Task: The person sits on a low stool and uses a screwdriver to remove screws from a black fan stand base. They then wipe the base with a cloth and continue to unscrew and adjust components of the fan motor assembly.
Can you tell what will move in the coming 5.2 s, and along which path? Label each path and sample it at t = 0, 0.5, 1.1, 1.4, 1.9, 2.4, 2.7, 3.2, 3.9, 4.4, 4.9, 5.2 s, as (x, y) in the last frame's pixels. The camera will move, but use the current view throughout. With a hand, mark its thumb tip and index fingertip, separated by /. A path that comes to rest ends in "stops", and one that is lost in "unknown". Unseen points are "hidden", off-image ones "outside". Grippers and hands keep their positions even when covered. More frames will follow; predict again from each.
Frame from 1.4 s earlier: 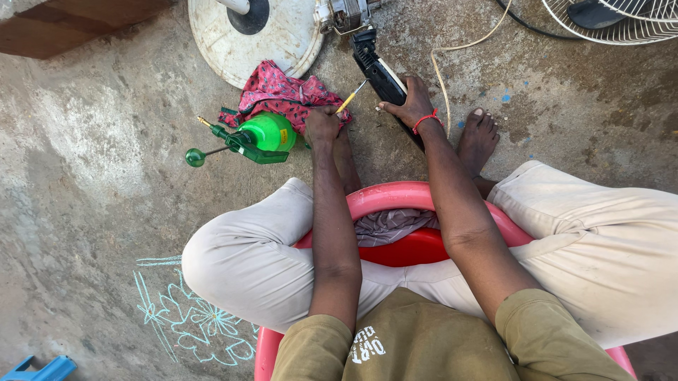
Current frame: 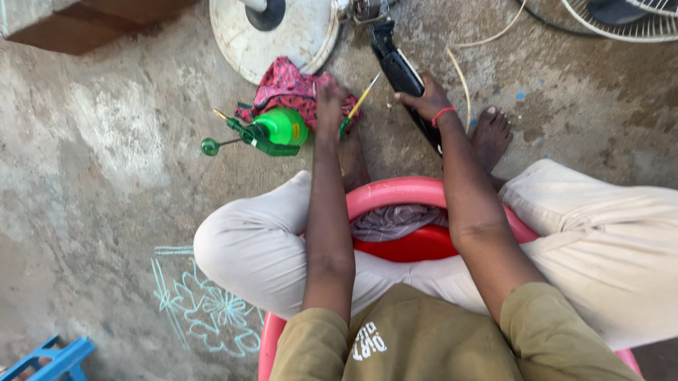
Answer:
yellow and green screwdriver: (358, 105) (357, 106) (354, 89) (370, 77) (374, 77) (374, 81) (377, 89) (368, 98) (373, 100) (370, 100) stops
left hand: (353, 98)/(339, 91) (345, 126)/(332, 112) (345, 92)/(337, 98) (356, 84)/(353, 85) (363, 85)/(358, 84) (357, 92)/(356, 76) (367, 95)/(362, 91) (360, 113)/(353, 102) (364, 110)/(355, 106) (359, 108)/(350, 106) (356, 111)/(346, 110) (360, 112)/(352, 111)
right hand: (397, 100)/(419, 79) (399, 100)/(419, 81) (410, 95)/(422, 80) (413, 93)/(422, 78) (408, 97)/(420, 81) (409, 100)/(423, 82) (411, 103)/(421, 86) (410, 104)/(421, 86) stops

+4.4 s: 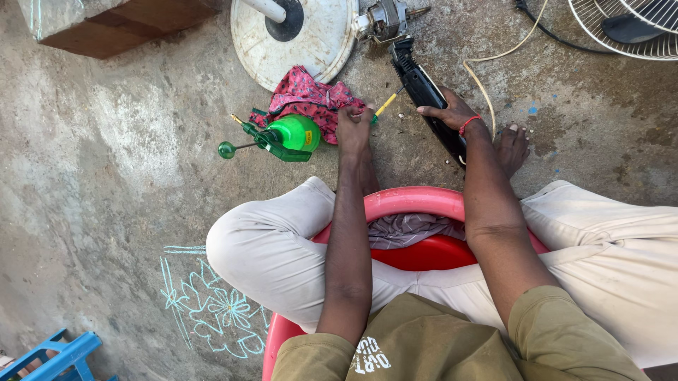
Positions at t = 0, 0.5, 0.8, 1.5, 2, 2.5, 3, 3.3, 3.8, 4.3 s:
yellow and green screwdriver: (385, 106) (384, 107) (382, 105) (385, 101) (385, 107) (386, 103) (385, 98) (372, 116) (358, 116) (321, 88)
black fan stand column with motor: (420, 86) (420, 87) (418, 86) (420, 87) (421, 87) (422, 87) (421, 87) (419, 87) (421, 87) (433, 81)
left hand: (373, 113)/(364, 110) (370, 116)/(360, 115) (374, 116)/(366, 116) (374, 108)/(371, 108) (381, 119)/(379, 111) (370, 124)/(377, 106) (368, 114)/(370, 99) (363, 131)/(360, 130) (357, 129)/(350, 119) (333, 95)/(329, 100)
right hand: (419, 112)/(438, 90) (419, 113)/(435, 90) (419, 112)/(434, 91) (419, 113)/(432, 93) (420, 114)/(435, 93) (420, 113)/(436, 91) (420, 114)/(435, 94) (419, 115)/(437, 99) (421, 114)/(440, 107) (433, 105)/(453, 95)

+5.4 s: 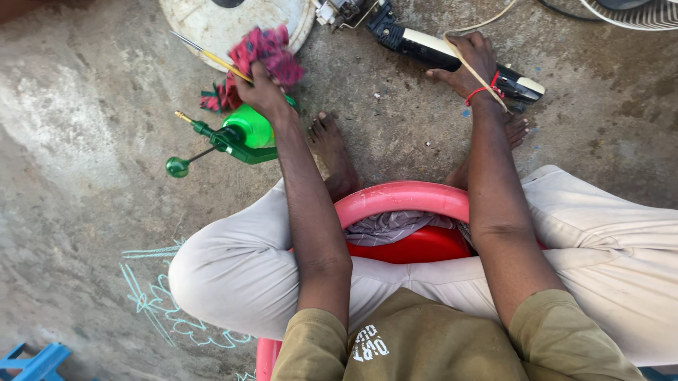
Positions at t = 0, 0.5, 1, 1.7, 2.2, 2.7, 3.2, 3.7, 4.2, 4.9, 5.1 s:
yellow and green screwdriver: (219, 61) (189, 66) (315, 74) (376, 44) (354, 62) (352, 64) (336, 70) (341, 70) (342, 69) (335, 69) (335, 69)
black fan stand column with motor: (426, 49) (425, 46) (422, 51) (401, 40) (372, 49) (373, 52) (386, 59) stops
pink patterned cloth: (263, 59) (246, 22) (280, 29) (292, 61) stops
small metal screw: hidden hidden hidden hidden hidden hidden outside outside outside outside (388, 1)
left hand: (258, 63)/(251, 56) (237, 55)/(200, 53) (340, 74)/(335, 72) (402, 47)/(390, 38) (369, 46)/(352, 37) (376, 56)/(356, 48) (341, 80)/(339, 83) (351, 87)/(346, 85) (353, 86)/(347, 84) (331, 73)/(307, 81) (288, 94)/(259, 118)
right hand: (429, 79)/(450, 38) (431, 79)/(455, 37) (431, 84)/(452, 43) (410, 83)/(428, 61) (387, 79)/(402, 44) (399, 53)/(403, 34) outside outside outside outside (397, 9)/(394, 0)

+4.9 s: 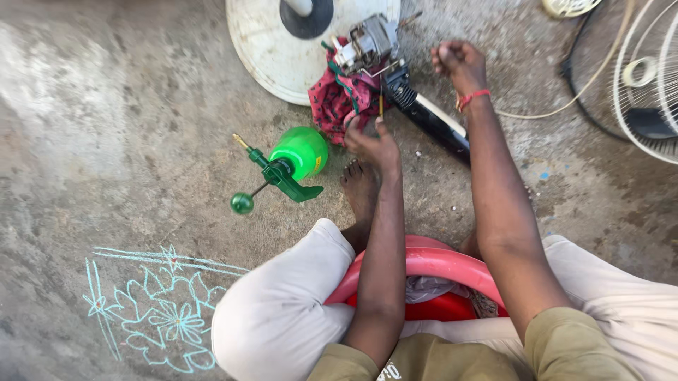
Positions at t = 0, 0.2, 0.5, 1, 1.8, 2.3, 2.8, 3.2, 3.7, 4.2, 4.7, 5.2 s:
yellow and green screwdriver: (381, 108) (381, 108) (381, 108) (381, 108) (381, 108) (381, 108) (381, 108) (381, 108) (381, 108) (401, 103) (385, 129) (398, 186)
green pump spray bottle: (297, 158) (297, 158) (299, 150) (396, 173) (467, 184) (473, 181) (428, 162) (295, 137) (285, 148) stops
small metal screw: (434, 49) (448, 59) (480, 76) (499, 48) (520, 50) (519, 45) (540, 27) (547, 34) (550, 57) (538, 65) (472, 99) (425, 122)
left hand: (379, 118)/(352, 119) (344, 141)/(305, 157) (295, 147)/(291, 164) (376, 136)/(394, 152) (493, 139)/(492, 153) (486, 136)/(495, 149) (421, 131)/(416, 137) (290, 136)/(281, 128) (335, 130)/(319, 140) (403, 122)/(385, 109) (382, 133)/(371, 135) (387, 172)/(375, 160)
right hand: (442, 48)/(443, 45) (456, 70)/(454, 60) (486, 74)/(483, 71) (508, 49)/(503, 42) (534, 49)/(531, 42) (531, 45)/(529, 37) (549, 31)/(553, 24) (550, 41)/(556, 35) (575, 44)/(571, 40) (543, 70)/(543, 62) (480, 101)/(478, 95) (428, 132)/(423, 123)

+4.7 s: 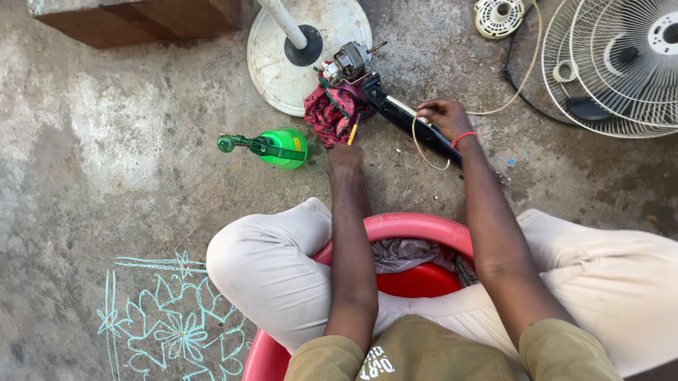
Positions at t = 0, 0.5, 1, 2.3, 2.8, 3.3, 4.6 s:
yellow and green screwdriver: (353, 133) (350, 138) (369, 144) (367, 147) (375, 131) (371, 122) (372, 155)
small metal screw: (416, 110) (381, 122) (405, 102) (404, 113) (412, 104) (402, 86) (402, 135)
left hand: (354, 146)/(346, 152) (348, 140)/(341, 137) (362, 147)/(353, 133) (358, 150)/(355, 134) (365, 138)/(364, 128) (363, 132)/(362, 123) (357, 164)/(357, 159)
right hand: (422, 111)/(420, 108) (384, 130)/(380, 124) (411, 108)/(405, 97) (408, 117)/(401, 108) (412, 109)/(404, 81) (430, 142)/(426, 115) (416, 137)/(420, 130)

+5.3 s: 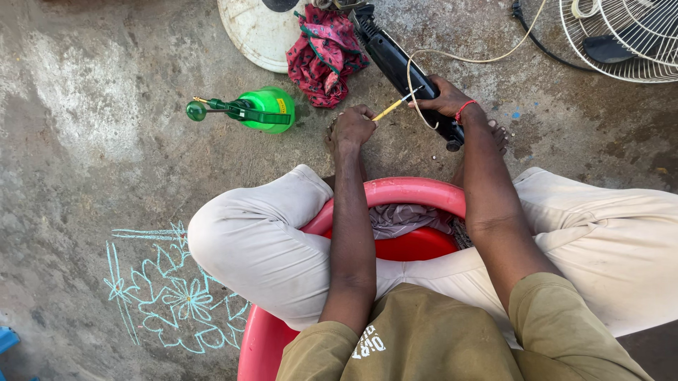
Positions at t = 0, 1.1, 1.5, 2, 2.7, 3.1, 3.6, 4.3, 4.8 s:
yellow and green screwdriver: (388, 110) (400, 116) (404, 121) (406, 121) (412, 121) (408, 113) (408, 121) (407, 120) (408, 114)
left hand: (375, 126)/(373, 118) (394, 130)/(388, 131) (406, 136)/(397, 133) (409, 136)/(399, 131) (414, 138)/(407, 125) (401, 136)/(403, 123) stops
right hand: (410, 108)/(422, 81) (409, 112)/(427, 83) (409, 111)/(429, 84) (412, 112)/(425, 83) (415, 113)/(429, 85) (419, 98)/(435, 88) (416, 95)/(414, 103) (414, 105)/(411, 106) (414, 102)/(408, 104)

